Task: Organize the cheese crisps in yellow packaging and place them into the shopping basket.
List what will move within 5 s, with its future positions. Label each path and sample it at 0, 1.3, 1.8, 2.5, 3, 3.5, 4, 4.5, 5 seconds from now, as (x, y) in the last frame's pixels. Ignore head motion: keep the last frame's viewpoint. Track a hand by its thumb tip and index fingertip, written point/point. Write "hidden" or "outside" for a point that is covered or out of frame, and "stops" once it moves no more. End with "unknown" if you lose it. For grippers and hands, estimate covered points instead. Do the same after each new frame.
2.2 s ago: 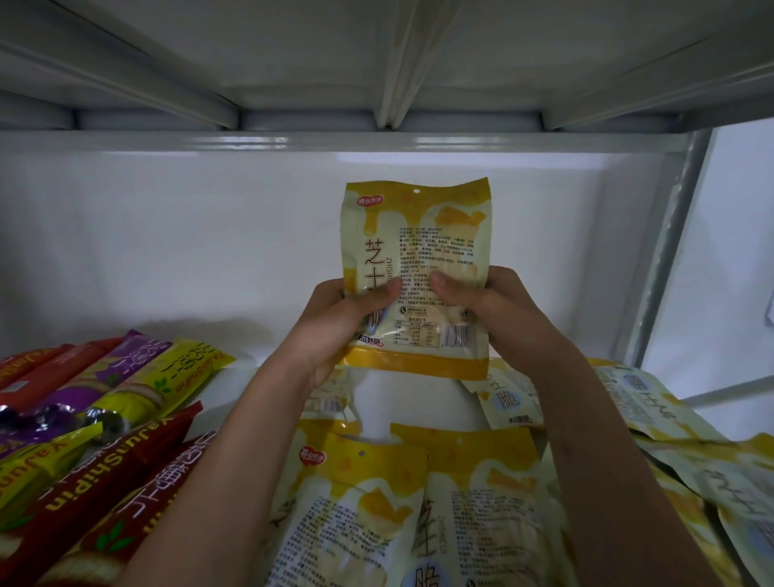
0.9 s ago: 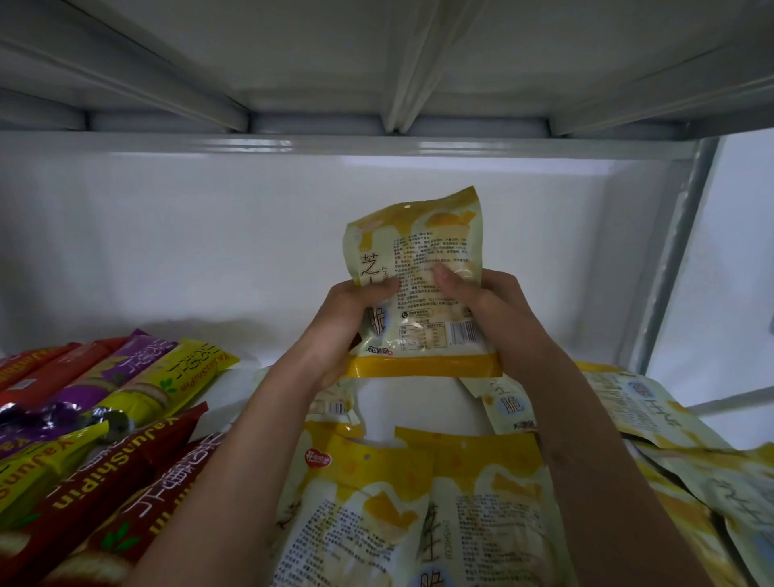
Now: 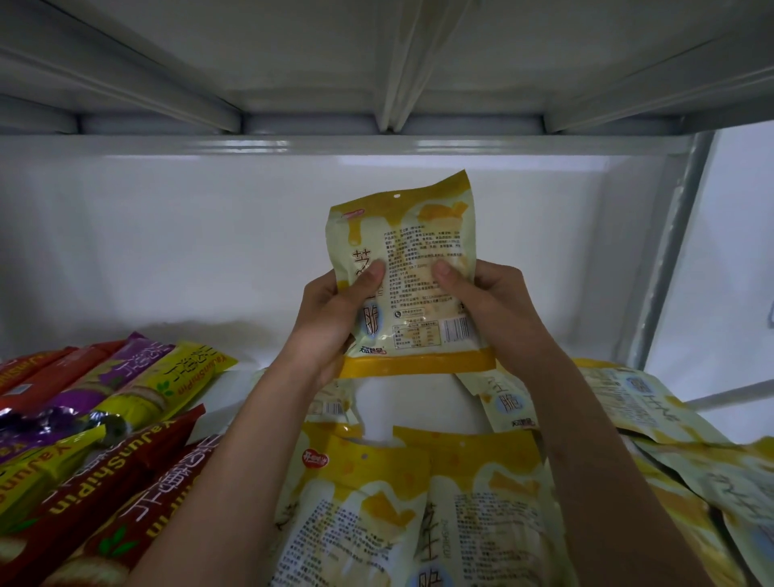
yellow cheese crisps bag: (409, 278) (414, 296) (421, 301) (418, 294) (424, 301) (413, 364) (435, 406) stops
yellow cheese crisps bag: (508, 399) (508, 399) (508, 399) (508, 399) (508, 399) (508, 399) (508, 399) (508, 399) (522, 388)
left hand: (379, 268)/(392, 271) (382, 276)/(385, 244) (394, 283)/(401, 271) (412, 296)/(407, 286) (411, 323)/(413, 305) (399, 367)/(386, 377) (392, 354)/(357, 372) (502, 366)/(492, 371) (524, 395)/(506, 419)
right hand: (439, 267)/(428, 271) (434, 275)/(428, 272) (454, 252)/(440, 256) (431, 292)/(424, 285) (428, 316)/(425, 297) (417, 364)/(454, 362) (456, 320)/(481, 345) (564, 353)/(585, 366) (551, 391)/(562, 389)

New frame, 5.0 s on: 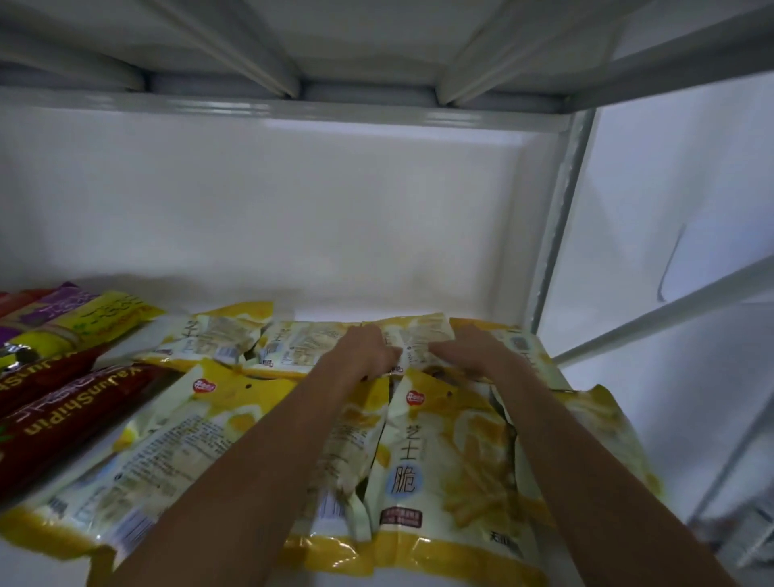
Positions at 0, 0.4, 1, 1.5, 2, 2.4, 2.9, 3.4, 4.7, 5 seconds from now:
yellow cheese crisps bag: (415, 343) (416, 305) (395, 261) (392, 248) (389, 248) (393, 246) (391, 249) (394, 247) (427, 236) (421, 247)
left hand: (400, 345)/(376, 363) (401, 324)/(371, 335) (367, 279)/(369, 274) (365, 272)/(368, 264) (368, 266)/(371, 260) (374, 263)/(376, 257) (369, 254)/(373, 254) (372, 255)/(377, 253) (391, 292)/(394, 273) (399, 288)/(400, 272)
right hand: (427, 343)/(445, 344) (429, 318)/(448, 325) (404, 270)/(398, 267) (405, 262)/(399, 257) (409, 264)/(402, 255) (403, 264)/(398, 254) (402, 271)/(399, 262) (403, 278)/(400, 265) (430, 233)/(424, 224) (430, 234)/(427, 225)

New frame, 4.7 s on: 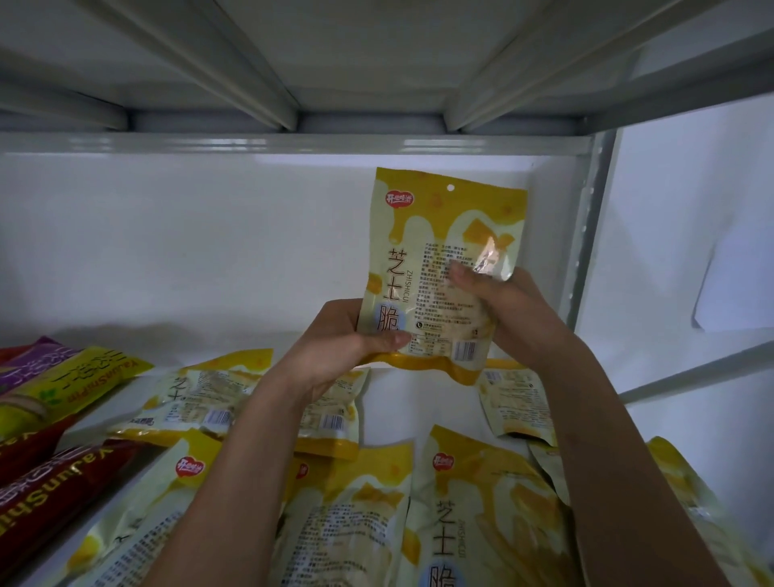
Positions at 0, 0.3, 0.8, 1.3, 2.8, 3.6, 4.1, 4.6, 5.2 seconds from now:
yellow cheese crisps bag: (441, 274) (435, 286) (423, 278) (414, 289) (408, 294) (414, 308) (401, 296) (399, 277) (390, 274)
left hand: (406, 343)/(408, 320) (417, 339)/(415, 319) (411, 342)/(408, 317) (392, 330)/(403, 313) (383, 296)/(390, 289) (402, 302)/(379, 238) (390, 293)/(354, 223) (403, 300)/(396, 287) (387, 306)/(388, 290)
right hand: (451, 274)/(441, 262) (449, 275)/(443, 264) (444, 310)/(435, 300) (433, 330)/(424, 307) (426, 305)/(413, 289) (443, 274)/(434, 263) (429, 299)/(415, 287) (430, 302)/(417, 284) (423, 310)/(415, 291)

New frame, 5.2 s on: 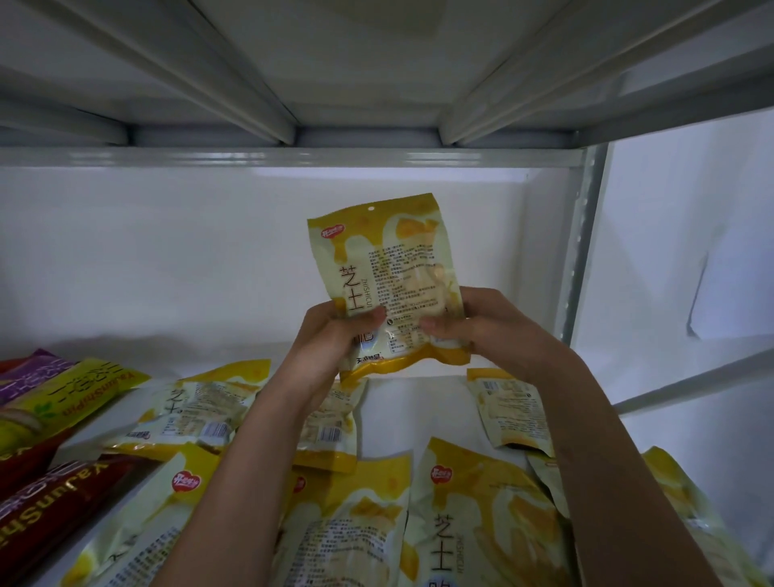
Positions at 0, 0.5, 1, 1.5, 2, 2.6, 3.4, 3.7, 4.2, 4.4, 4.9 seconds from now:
yellow cheese crisps bag: (387, 286) (389, 277) (392, 278) (408, 276) (399, 293) (405, 289) (404, 290) (395, 296) (404, 302) (414, 308) (416, 332)
left hand: (384, 318)/(385, 301) (390, 319)/(388, 302) (392, 328)/(391, 302) (392, 326)/(393, 303) (396, 323)/(394, 309) (401, 318)/(402, 305) (385, 308)/(391, 302) (389, 313)/(387, 304) (388, 309)/(387, 306) (389, 308)/(392, 296) (400, 324)/(382, 278)
right hand: (420, 321)/(412, 302) (423, 324)/(417, 306) (425, 318)/(415, 305) (425, 316)/(417, 294) (424, 316)/(419, 301) (420, 317)/(419, 303) (413, 314)/(410, 294) (415, 304)/(406, 294) (418, 295)/(412, 286) (419, 294)/(419, 286) (450, 282)/(439, 275)

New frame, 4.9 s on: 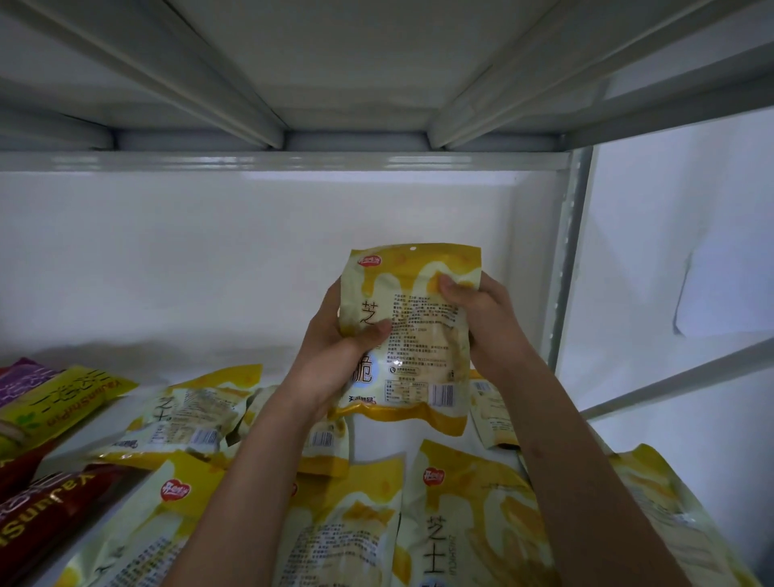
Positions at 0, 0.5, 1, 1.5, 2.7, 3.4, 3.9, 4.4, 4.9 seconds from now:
yellow cheese crisps bag: (406, 335) (402, 358) (398, 408) stops
yellow cheese crisps bag: (493, 413) (493, 413) (493, 413) (527, 411) (415, 319) (428, 328) (424, 307) (395, 315) (409, 290)
left hand: (390, 327)/(372, 281) (390, 355)/(364, 327) (405, 352)/(388, 333) (509, 414)/(492, 406) (388, 325)/(380, 326) (389, 323)/(389, 319) (379, 323)/(382, 298) (349, 302)/(373, 319) (371, 310)/(373, 314)
right hand: (439, 285)/(429, 278) (429, 318)/(433, 312) (511, 353)/(518, 361) (533, 415)/(540, 399) (438, 316)/(432, 305) (449, 289)/(439, 290) (454, 295)/(446, 278) (446, 321)/(426, 296) (424, 303)/(419, 305)

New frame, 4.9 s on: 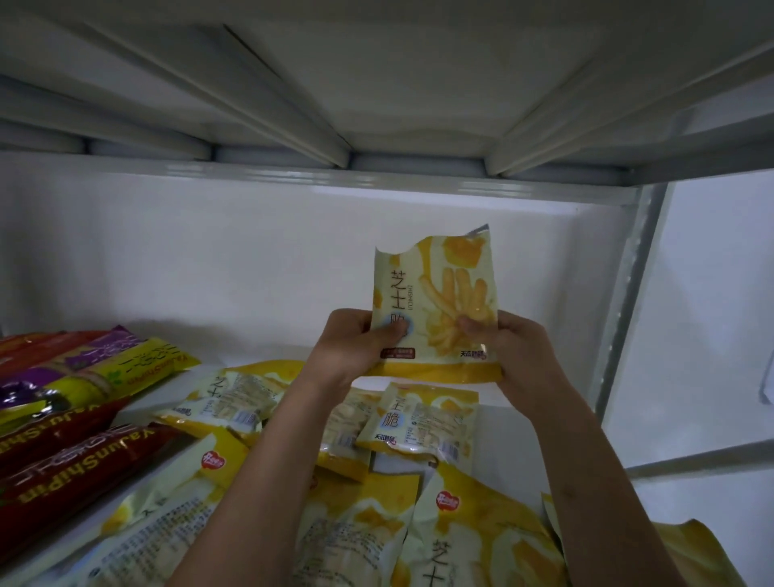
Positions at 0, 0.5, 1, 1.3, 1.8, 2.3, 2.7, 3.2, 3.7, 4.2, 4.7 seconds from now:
yellow cheese crisps bag: (435, 309) (140, 356) hidden hidden hidden hidden hidden outside outside outside outside
left hand: (407, 324)/(408, 328) (125, 408)/(139, 446) unknown
right hand: (459, 325)/(454, 326) (221, 354)/(214, 344) unknown

